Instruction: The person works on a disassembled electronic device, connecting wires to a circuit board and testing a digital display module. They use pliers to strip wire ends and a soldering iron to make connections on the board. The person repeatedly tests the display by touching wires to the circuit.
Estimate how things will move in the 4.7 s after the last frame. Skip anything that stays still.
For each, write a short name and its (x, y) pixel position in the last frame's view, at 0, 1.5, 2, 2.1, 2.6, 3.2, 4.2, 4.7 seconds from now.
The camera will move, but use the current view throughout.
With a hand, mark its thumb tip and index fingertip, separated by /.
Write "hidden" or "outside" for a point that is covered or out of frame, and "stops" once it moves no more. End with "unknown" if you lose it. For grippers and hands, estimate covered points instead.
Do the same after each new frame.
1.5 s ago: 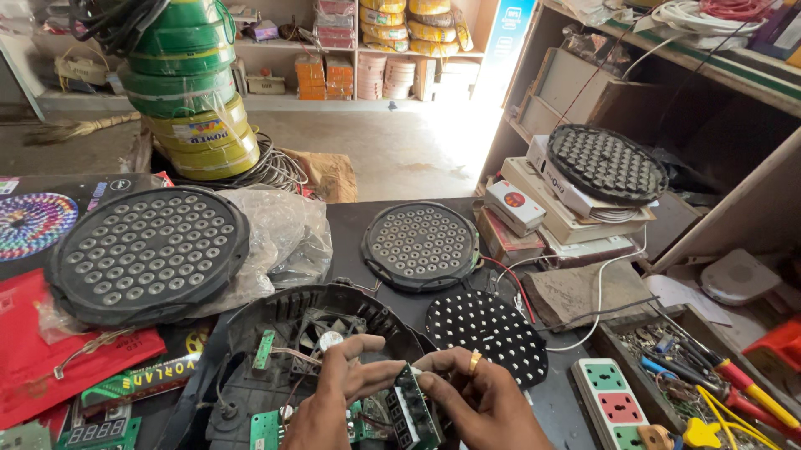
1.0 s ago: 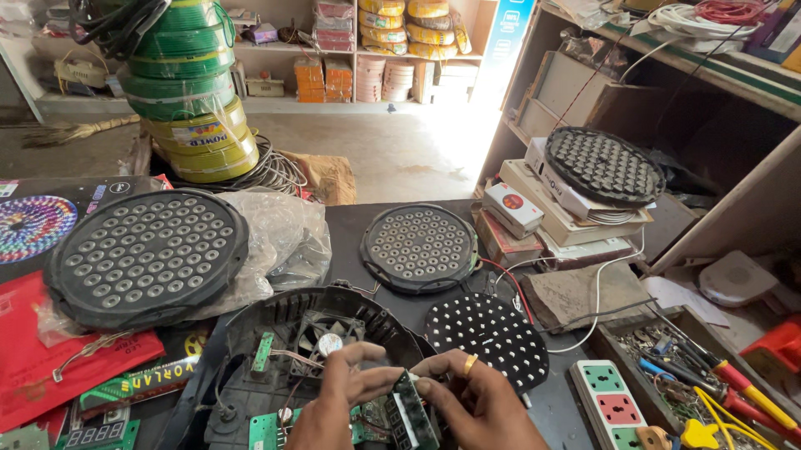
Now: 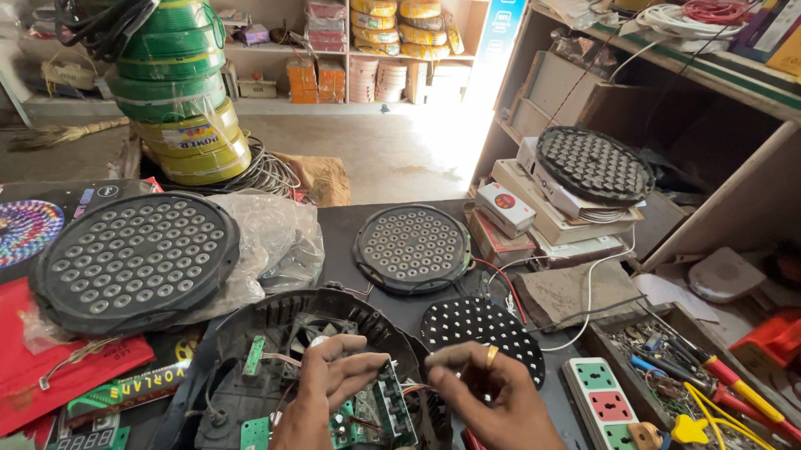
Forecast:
green display board with black buttons: (393, 402) (411, 416) (413, 412) (412, 411) (410, 413) (263, 354) outside outside
thin wires with white connector: (414, 389) hidden hidden hidden hidden (469, 349) (463, 337) (459, 339)
left hand: (393, 424)/(356, 339) (410, 416)/(386, 350) (404, 403)/(388, 352) (407, 416)/(383, 345) (411, 420)/(382, 343) (265, 409)/(227, 279) outside/(88, 448) outside/(91, 410)
right hand: (435, 381)/(432, 369) (426, 398)/(430, 410) (427, 390)/(430, 402) (426, 393)/(428, 404) (425, 394)/(426, 407) (490, 356)/(485, 358) (471, 330)/(479, 339) (469, 330)/(478, 340)

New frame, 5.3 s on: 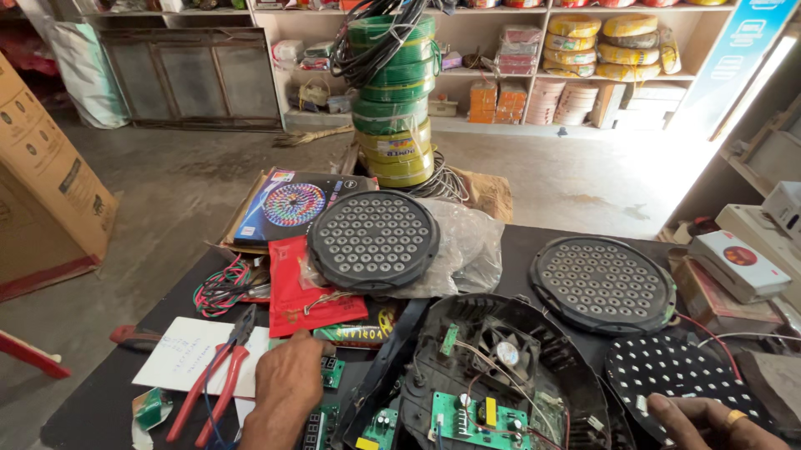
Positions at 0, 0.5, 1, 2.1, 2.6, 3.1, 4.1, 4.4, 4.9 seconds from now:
green four-digit display module: (328, 371) (386, 324) (553, 422) outside (624, 449) (620, 448) (623, 445) (621, 436) (606, 411)
thin wires with white connector: (642, 404) (656, 406) (697, 415) outside outside (712, 446) outside (712, 437) (687, 418)
left hand: (308, 367)/(328, 350) (392, 348)/(391, 306) (552, 419)/(543, 384) outside/(605, 419) outside/(607, 420) outside/(603, 419) outside/(604, 412) (641, 449)/(607, 404) (621, 424)/(592, 377)
right hand: (660, 400)/(666, 413) (672, 411)/(671, 410) (654, 413)/(635, 410) (674, 446)/(661, 447) (659, 446)/(646, 443) (647, 444)/(634, 441) (652, 447)/(637, 447) (652, 440)/(635, 434) outside

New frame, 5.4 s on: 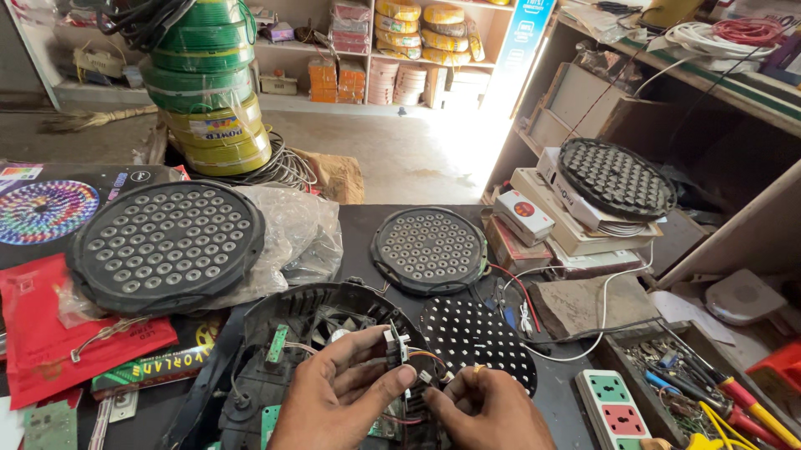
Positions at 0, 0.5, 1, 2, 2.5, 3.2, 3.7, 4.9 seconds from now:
green four-digit display module: (398, 357) (392, 359) (389, 355) (382, 371) (386, 371) (393, 374) (393, 379) (401, 384)
left hand: (404, 371)/(391, 330) (401, 372)/(387, 330) (398, 371)/(379, 329) (392, 393)/(385, 338) (393, 385)/(385, 338) (397, 399)/(390, 340) (402, 405)/(387, 348) (411, 406)/(385, 362)
right hand: (427, 396)/(454, 418) (423, 409)/(443, 411) (427, 419)/(442, 408) (431, 383)/(429, 358) (431, 388)/(425, 366) (431, 391)/(422, 372) (434, 393)/(424, 373) (444, 377)/(437, 363)

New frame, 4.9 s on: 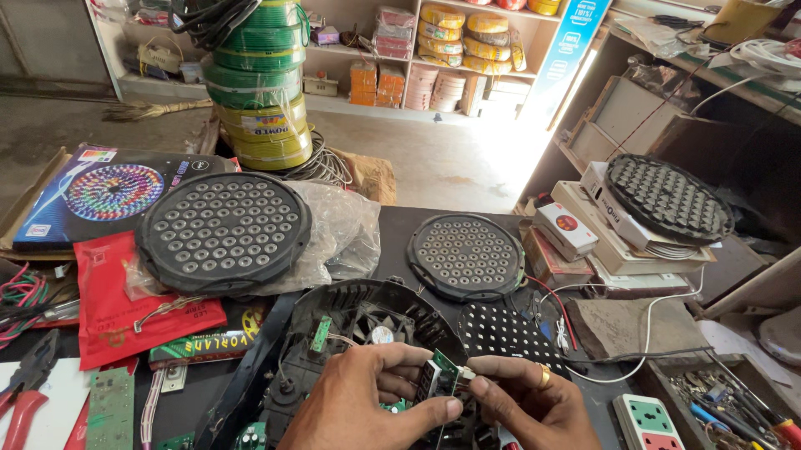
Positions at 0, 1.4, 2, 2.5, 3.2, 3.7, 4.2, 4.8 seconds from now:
green four-digit display module: (439, 385) (446, 397) (458, 374) (469, 394) (451, 390) (482, 383) (474, 387) (462, 392)
blue wire: hidden hidden hidden hidden outside outside outside (67, 281)
left hand: (456, 407)/(426, 362) (455, 428)/(428, 372) (447, 408)/(412, 329) (214, 402)/(210, 400) outside outside outside (12, 306)/(43, 284)
right hand: (481, 383)/(473, 369) (480, 405)/(470, 390) (499, 383)/(490, 370) (512, 396)/(507, 385) (490, 387)/(496, 388) (473, 384)/(479, 381) (463, 381)/(469, 374) (500, 397)/(502, 391)

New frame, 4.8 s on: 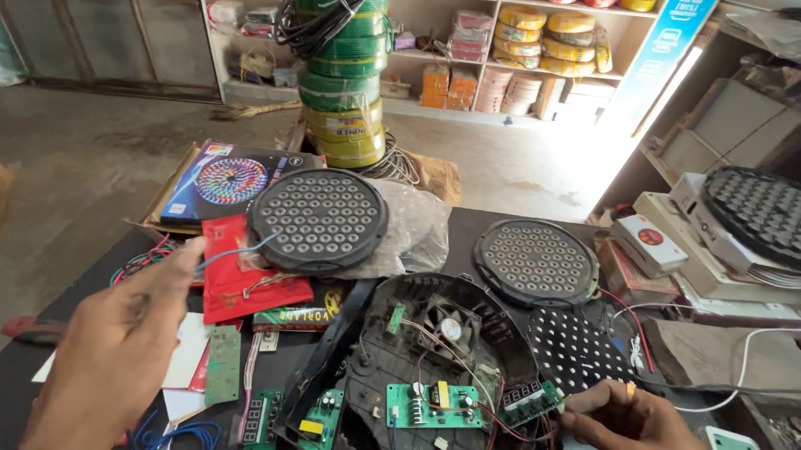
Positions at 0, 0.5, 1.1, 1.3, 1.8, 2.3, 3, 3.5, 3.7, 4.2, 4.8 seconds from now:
green four-digit display module: (531, 402) (543, 413) (537, 412) (525, 400) (527, 403) (545, 409) (553, 416) (538, 412) (545, 413) (551, 416) (549, 426)
blue wire: (219, 256) (328, 355) (333, 377) (334, 377) (334, 371) (338, 369) (344, 373) (329, 369) (333, 369) (345, 377) (356, 396)
thin wires with white connector: hidden hidden (561, 424) (549, 404) hidden hidden hidden hidden hidden hidden hidden
left hand: (183, 272)/(198, 257) (294, 354)/(289, 337) (290, 367)/(288, 357) (295, 367)/(295, 355) (290, 363)/(293, 354) (292, 364)/(294, 351) (298, 364)/(295, 353) (284, 362)/(284, 352) (296, 362)/(298, 355) (309, 373)/(312, 368) (339, 390)/(326, 397)
right hand: (572, 414)/(575, 408) (588, 428)/(586, 406) (585, 418)/(581, 414) (579, 400)/(586, 422) (548, 394)/(555, 382) (579, 436)/(594, 386) (582, 440)/(595, 407) (589, 428)/(578, 399) (588, 438)/(574, 396) (596, 430)/(581, 396) (595, 449)/(590, 418)

